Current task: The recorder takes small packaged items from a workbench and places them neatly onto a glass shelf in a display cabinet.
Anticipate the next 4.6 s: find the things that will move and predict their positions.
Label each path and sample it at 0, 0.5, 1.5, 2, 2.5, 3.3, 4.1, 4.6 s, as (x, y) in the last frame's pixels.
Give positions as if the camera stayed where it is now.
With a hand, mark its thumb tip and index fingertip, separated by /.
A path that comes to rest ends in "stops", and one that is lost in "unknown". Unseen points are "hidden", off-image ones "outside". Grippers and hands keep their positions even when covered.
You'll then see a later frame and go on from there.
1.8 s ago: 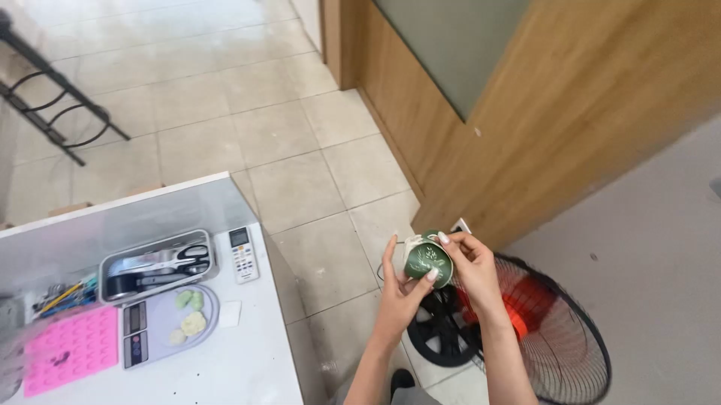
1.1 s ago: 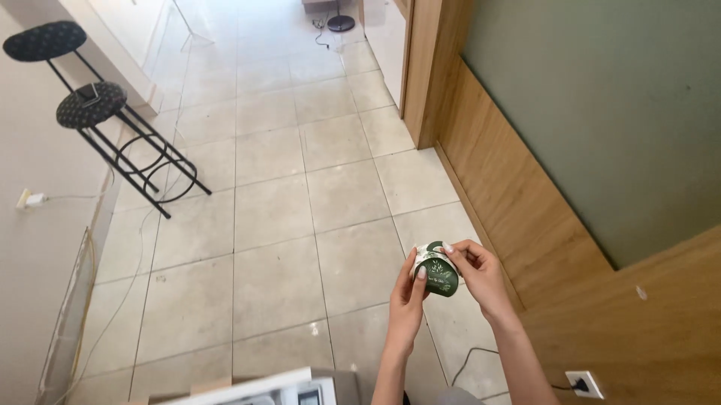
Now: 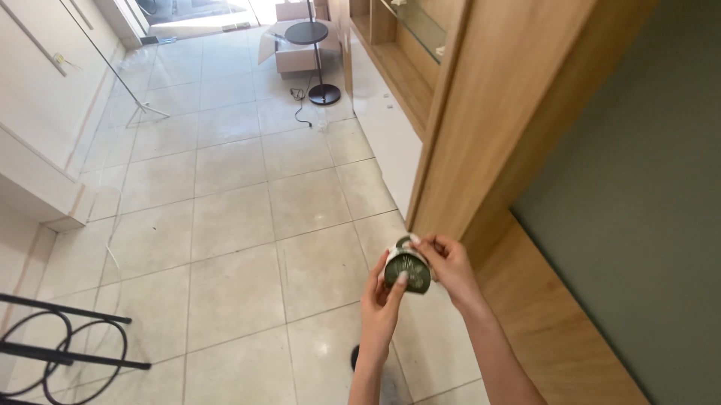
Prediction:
green and white leaf-print gift box: (407, 267) (346, 87) outside outside outside outside outside hidden
left hand: (402, 277)/(387, 252) (357, 106)/(335, 85) outside outside outside outside outside outside
right hand: (419, 239)/(416, 247) (361, 83)/(358, 91) outside outside outside outside outside outside

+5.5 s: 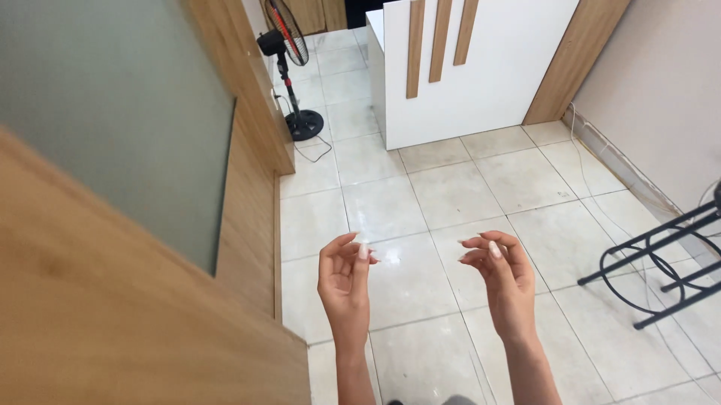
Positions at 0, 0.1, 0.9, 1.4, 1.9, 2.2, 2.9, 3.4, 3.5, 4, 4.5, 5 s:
left hand: (364, 251)/(357, 237) (343, 206)/(337, 193) (297, 47)/(292, 44) outside outside outside outside outside outside outside outside outside
right hand: (495, 248)/(481, 238) (473, 194)/(462, 187) (396, 29)/(394, 27) outside outside outside outside outside outside outside outside outside

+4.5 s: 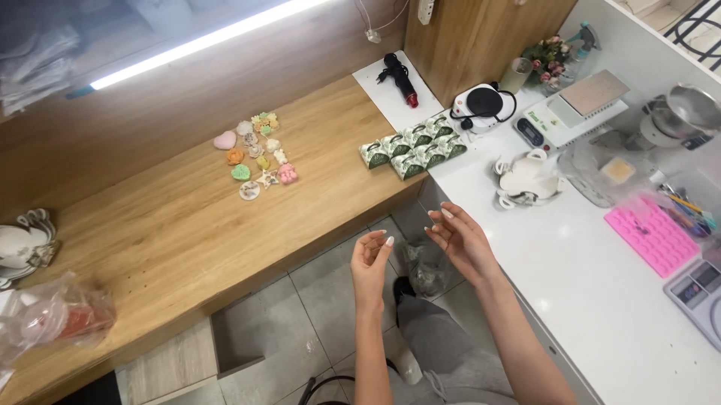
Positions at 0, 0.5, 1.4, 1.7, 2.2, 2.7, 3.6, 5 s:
green and white leaf-print gift box: (374, 154) (374, 154) (371, 149) (383, 140) (556, 290) outside outside outside
left hand: (390, 241)/(384, 233) (379, 149)/(374, 146) (374, 178)/(369, 176) (379, 166)/(375, 154) (535, 280)/(541, 282) outside outside outside
right hand: (450, 215)/(443, 206) (405, 107)/(402, 106) (375, 141)/(376, 137) (393, 139)/(398, 138) (565, 301)/(570, 302) outside outside outside

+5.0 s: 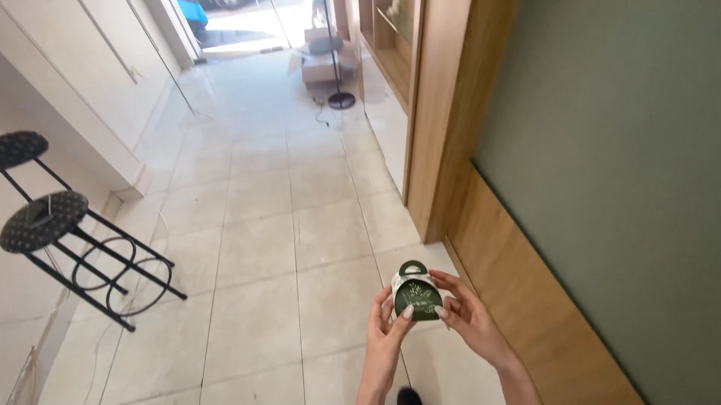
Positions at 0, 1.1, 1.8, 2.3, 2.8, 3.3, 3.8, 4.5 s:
green and white leaf-print gift box: (416, 292) (329, 71) (316, 11) outside outside outside outside outside
left hand: (408, 310)/(394, 285) (328, 86)/(323, 84) (315, 15)/(311, 14) outside outside outside outside outside
right hand: (437, 311)/(435, 272) (337, 69)/(336, 63) (325, 17)/(326, 12) outside outside outside outside outside

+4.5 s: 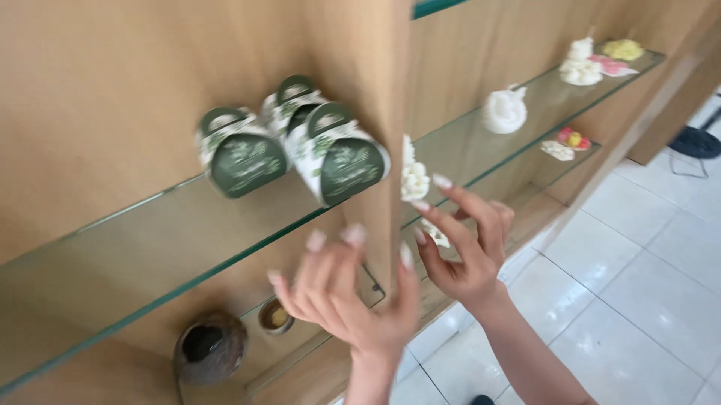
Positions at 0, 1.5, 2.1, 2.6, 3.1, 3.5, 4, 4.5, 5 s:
left hand: (401, 249)/(355, 238) outside outside outside outside outside outside outside outside
right hand: (422, 225)/(428, 205) outside outside outside outside outside outside outside outside

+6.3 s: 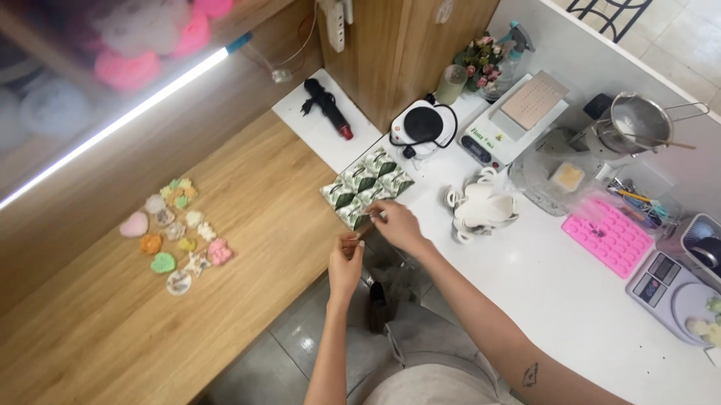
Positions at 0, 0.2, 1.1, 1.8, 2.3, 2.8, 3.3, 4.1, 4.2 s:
green and white leaf-print gift box: (354, 213) (353, 213) (395, 297) outside outside outside outside outside outside
left hand: (360, 243)/(355, 236) (357, 225)/(348, 214) (392, 283)/(391, 279) outside outside outside outside outside outside
right hand: (373, 217)/(366, 212) (365, 215)/(357, 203) (397, 292)/(401, 284) outside outside outside outside outside outside

